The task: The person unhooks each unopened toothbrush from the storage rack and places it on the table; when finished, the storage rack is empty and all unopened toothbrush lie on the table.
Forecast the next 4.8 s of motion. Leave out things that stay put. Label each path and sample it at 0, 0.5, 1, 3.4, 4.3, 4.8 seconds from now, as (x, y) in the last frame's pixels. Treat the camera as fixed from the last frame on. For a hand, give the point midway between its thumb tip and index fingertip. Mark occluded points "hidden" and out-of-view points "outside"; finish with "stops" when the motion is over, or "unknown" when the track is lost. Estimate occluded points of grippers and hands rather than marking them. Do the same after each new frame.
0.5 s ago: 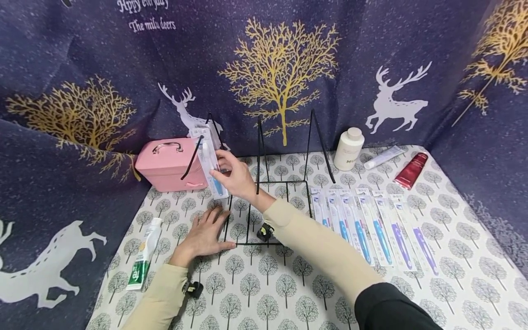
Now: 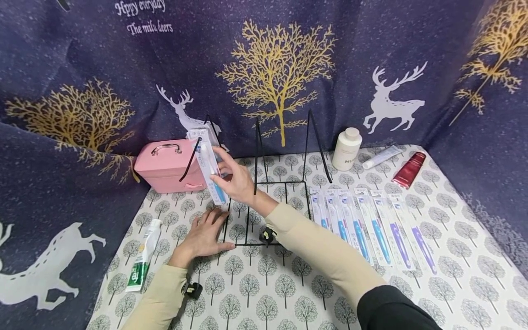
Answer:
packaged light-blue toothbrush: (210, 171) (209, 178) (206, 186) (205, 236) (302, 215) (380, 198)
right hand: (210, 164) (211, 172) (207, 182) (211, 237) (313, 217) (390, 206)

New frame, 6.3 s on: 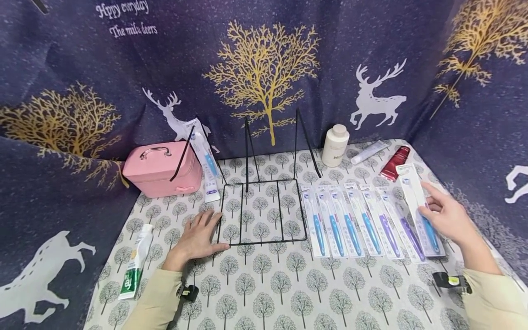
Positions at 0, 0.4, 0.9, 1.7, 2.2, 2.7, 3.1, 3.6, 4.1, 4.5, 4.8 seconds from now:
packaged light-blue toothbrush: (420, 212) (428, 222) (428, 228) stops
right hand: (422, 195) (424, 203) (422, 210) (428, 217) (423, 212) (380, 197) (331, 191) (280, 184) (247, 173) (228, 168) (221, 160)

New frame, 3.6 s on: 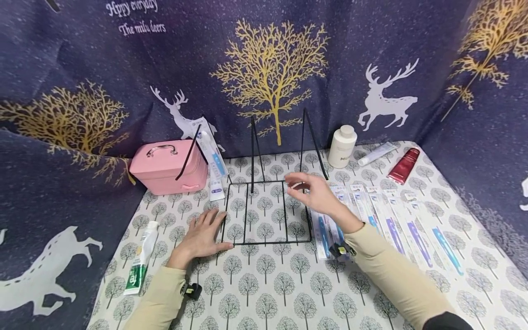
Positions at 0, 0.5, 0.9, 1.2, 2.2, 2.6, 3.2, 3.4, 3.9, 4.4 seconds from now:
packaged blue and pink toothbrush: (213, 154) (213, 154) (213, 154) (213, 154) (211, 152) (209, 156) (211, 160) (211, 162) (208, 173) (205, 184)
right hand: (286, 185) (253, 173) (234, 167) (227, 160) (212, 153) (207, 158) (213, 154) (213, 158) (210, 169) (209, 182)

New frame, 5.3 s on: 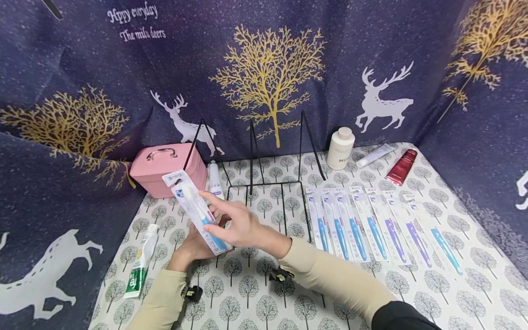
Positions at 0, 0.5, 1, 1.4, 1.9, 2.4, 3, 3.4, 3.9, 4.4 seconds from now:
packaged blue and pink toothbrush: (199, 214) (190, 228) (205, 233) (258, 216) (338, 194) (399, 183) (441, 193) (454, 206) (461, 220) (457, 229)
right hand: (201, 210) (194, 229) (215, 235) (269, 219) (348, 197) (408, 185) (448, 186) (458, 195) (463, 206) (458, 213)

